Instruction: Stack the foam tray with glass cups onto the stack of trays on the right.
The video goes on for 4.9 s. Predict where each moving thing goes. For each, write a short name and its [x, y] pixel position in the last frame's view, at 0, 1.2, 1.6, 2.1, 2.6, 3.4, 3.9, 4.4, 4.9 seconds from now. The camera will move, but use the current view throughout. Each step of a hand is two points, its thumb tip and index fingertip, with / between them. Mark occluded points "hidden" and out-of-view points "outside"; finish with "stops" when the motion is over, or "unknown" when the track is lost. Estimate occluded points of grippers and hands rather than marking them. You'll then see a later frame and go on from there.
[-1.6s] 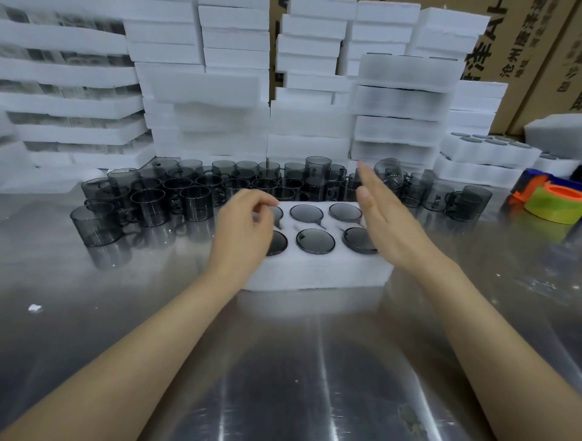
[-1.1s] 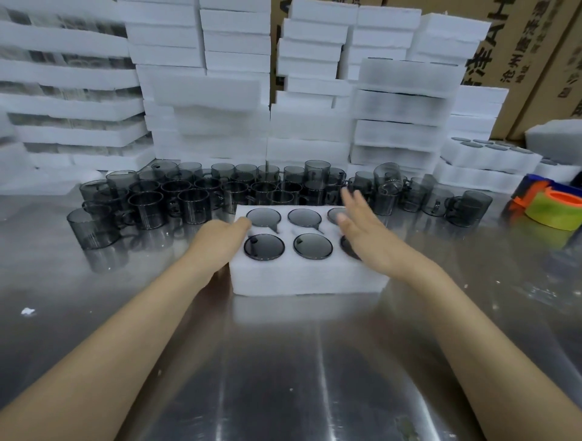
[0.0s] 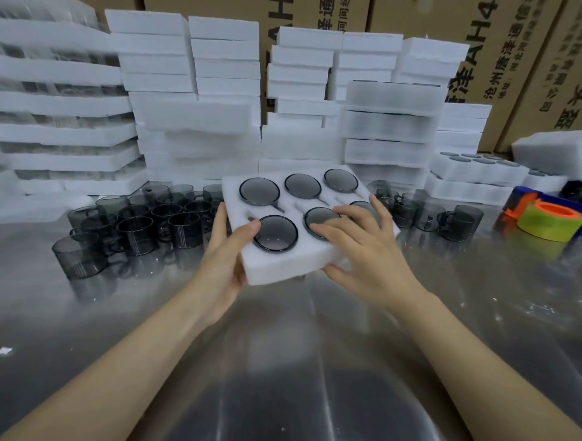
white foam tray packed with six cups: [307, 223] [454, 249] [480, 264] stops
black glass cup: [379, 192] [379, 192] [379, 192] [379, 192] [372, 200] [350, 213] [349, 216] [340, 210] [328, 208]
left hand: [264, 222]/[250, 194] [277, 245]/[295, 244] [288, 264]/[298, 257] [288, 267]/[299, 250] [294, 270]/[300, 239] [293, 269]/[279, 231] [297, 265]/[276, 225] [284, 269]/[273, 234] [282, 269]/[274, 233]
right hand: [326, 258]/[318, 224] [435, 266]/[444, 229] [489, 224]/[480, 234] [409, 187]/[420, 184] [383, 206]/[384, 200] [352, 215]/[354, 218] [378, 183]/[364, 180] [341, 216]/[340, 206] [324, 206]/[325, 199]

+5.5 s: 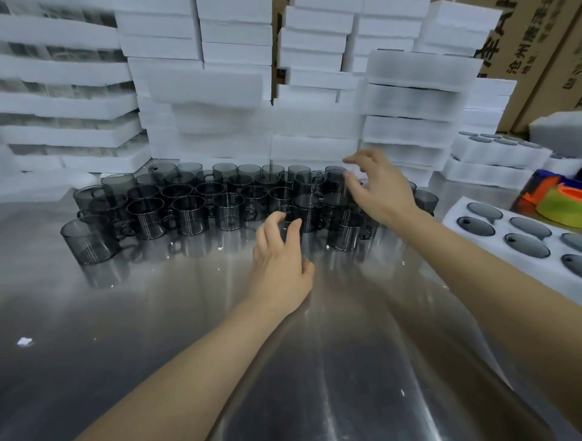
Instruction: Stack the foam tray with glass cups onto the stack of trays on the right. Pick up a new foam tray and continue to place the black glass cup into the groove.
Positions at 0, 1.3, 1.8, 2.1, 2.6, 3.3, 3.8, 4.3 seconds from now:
white six-groove foam tray: [316, 121] [338, 53] [334, 322] [327, 316] [327, 316] [335, 286] [333, 291] [333, 291]
black glass cup: [307, 186] [307, 186] [307, 186] [307, 186] [308, 188] [324, 180] [278, 238] [274, 237]
left hand: [303, 257]/[295, 218] [280, 235]/[270, 206] [167, 218]/[179, 207] [185, 211]/[196, 207] [246, 210]/[246, 229] [250, 248]/[245, 263] [268, 199]/[282, 197] [268, 201]/[278, 202]
right hand: [347, 169]/[344, 159] [357, 59]/[368, 17] [340, 385]/[311, 346] [346, 204]/[330, 201] [314, 199]/[319, 211] [356, 197]/[350, 192] [307, 234]/[306, 250] [293, 247]/[284, 206]

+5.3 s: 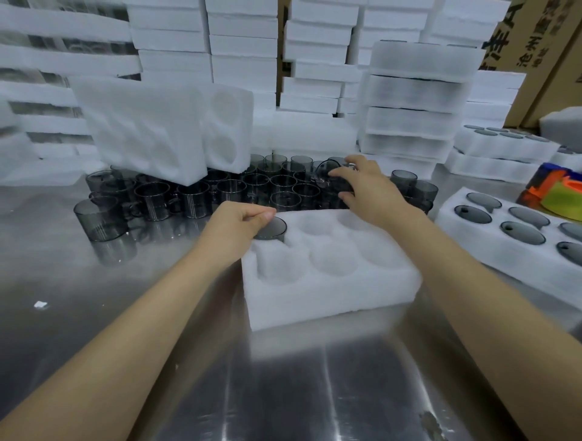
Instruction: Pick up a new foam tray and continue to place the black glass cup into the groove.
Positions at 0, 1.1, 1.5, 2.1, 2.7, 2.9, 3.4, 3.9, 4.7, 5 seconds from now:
black glass cup: [335, 176] [301, 196] [303, 193] [318, 202] [312, 221] stops
black glass cup: hidden hidden hidden hidden [371, 202] [371, 202] [371, 202] [370, 197] [367, 173] [355, 195]
left hand: [270, 210]/[277, 207] [287, 217]/[289, 174] [298, 222]/[289, 172] [263, 203]/[282, 177] [257, 206]/[276, 200] [258, 206]/[275, 202] [256, 207]/[276, 205] stops
right hand: [344, 192]/[333, 171] [304, 223]/[302, 207] [302, 212]/[325, 175] [318, 210]/[319, 193] [308, 224]/[294, 179] [306, 224]/[293, 180] [298, 228]/[285, 198] [379, 190]/[359, 180] [379, 181]/[383, 180] [362, 204]/[366, 200]

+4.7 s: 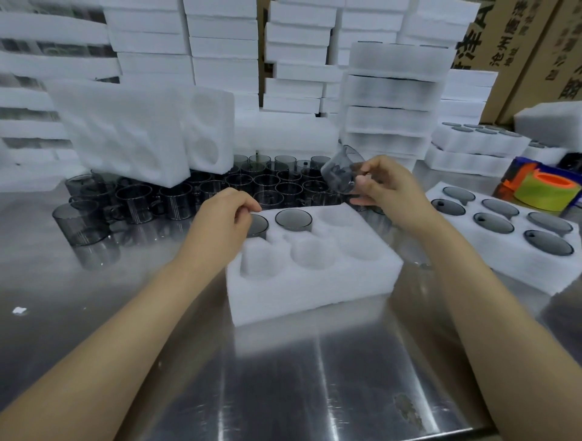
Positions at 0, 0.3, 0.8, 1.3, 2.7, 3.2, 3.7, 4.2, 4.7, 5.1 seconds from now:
white six-groove foam tray: [311, 262] [311, 262] [311, 262] [311, 262] [311, 262] [311, 262] [317, 257] [320, 254] stops
black glass cup: [343, 170] [331, 191] [338, 191] [338, 211] stops
black glass cup: hidden hidden hidden hidden [355, 200] [345, 171] [337, 172] [268, 238] stops
left hand: [237, 206]/[257, 208] [237, 206]/[257, 208] [237, 207]/[257, 208] [237, 208]/[257, 210] [239, 211]/[260, 214] [250, 230]/[221, 250] [255, 225]/[244, 244] [239, 205]/[234, 239] [258, 223]/[257, 206] [237, 226]/[256, 207]
right hand: [357, 178]/[360, 176] [341, 200]/[344, 196] [333, 212]/[335, 170] [342, 220]/[328, 190] [340, 216]/[332, 215] [364, 185]/[361, 180] [348, 161]/[349, 167] [264, 238]/[276, 241] [275, 248]/[289, 249] [281, 239]/[280, 244]

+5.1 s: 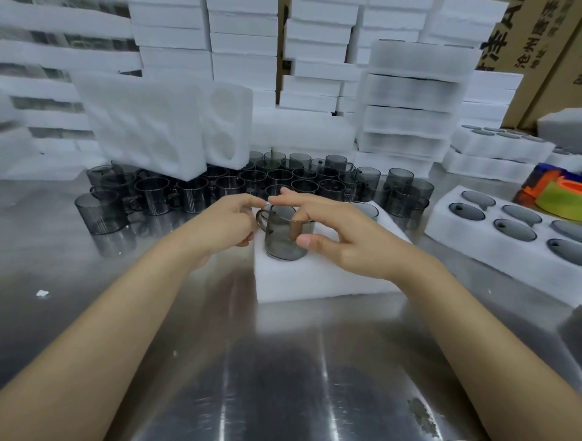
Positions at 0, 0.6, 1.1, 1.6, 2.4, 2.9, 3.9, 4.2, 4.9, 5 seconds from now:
black glass cup: [286, 233] [284, 239] [282, 246] stops
black glass cup: [400, 203] [400, 203] [400, 203] [401, 193] [403, 183] [337, 220] [342, 233] [336, 241] stops
left hand: [252, 221]/[272, 203] [275, 202]/[280, 212] [269, 217]/[279, 217] [282, 209]/[283, 222] [292, 221]/[286, 224] stops
right hand: [297, 236]/[296, 241] [282, 254]/[279, 242] [283, 298]/[259, 229] [360, 182]/[345, 176] [410, 185]/[406, 166] [349, 226]/[347, 213] [340, 242]/[318, 210] [316, 229]/[300, 199] [387, 205]/[386, 191] [378, 202]/[392, 182]

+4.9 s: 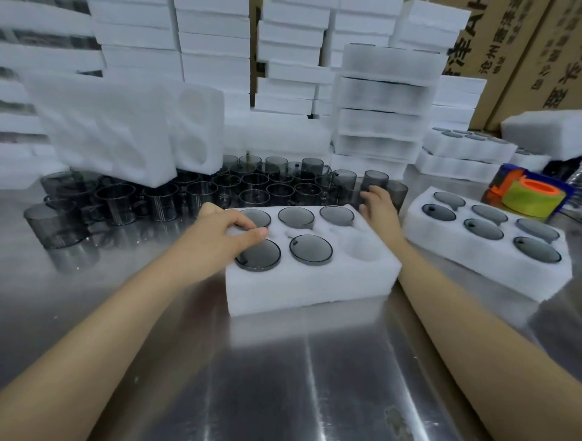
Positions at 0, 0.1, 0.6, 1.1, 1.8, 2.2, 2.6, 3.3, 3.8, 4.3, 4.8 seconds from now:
black glass cup: [396, 195] [396, 195] [392, 189] [373, 166] [339, 210] [327, 202] [306, 219] [305, 224] [372, 184] [375, 247] [385, 249]
left hand: [266, 228]/[260, 229] [266, 227]/[260, 229] [266, 229]/[260, 232] [267, 228]/[260, 231] [266, 229]/[260, 232] [272, 231]/[267, 192] [263, 232]/[275, 213] [260, 229]/[265, 222] [271, 221]/[259, 220] [270, 208]/[259, 220] [270, 211]/[262, 224]
right hand: [363, 208]/[362, 194] [355, 205]/[368, 185] [376, 206]/[396, 174] [365, 156]/[368, 167] [313, 228]/[320, 189] [300, 220]/[302, 166] [290, 228]/[285, 178] [291, 229]/[282, 182] [329, 187]/[349, 135] [333, 240]/[362, 220] [331, 208]/[340, 191]

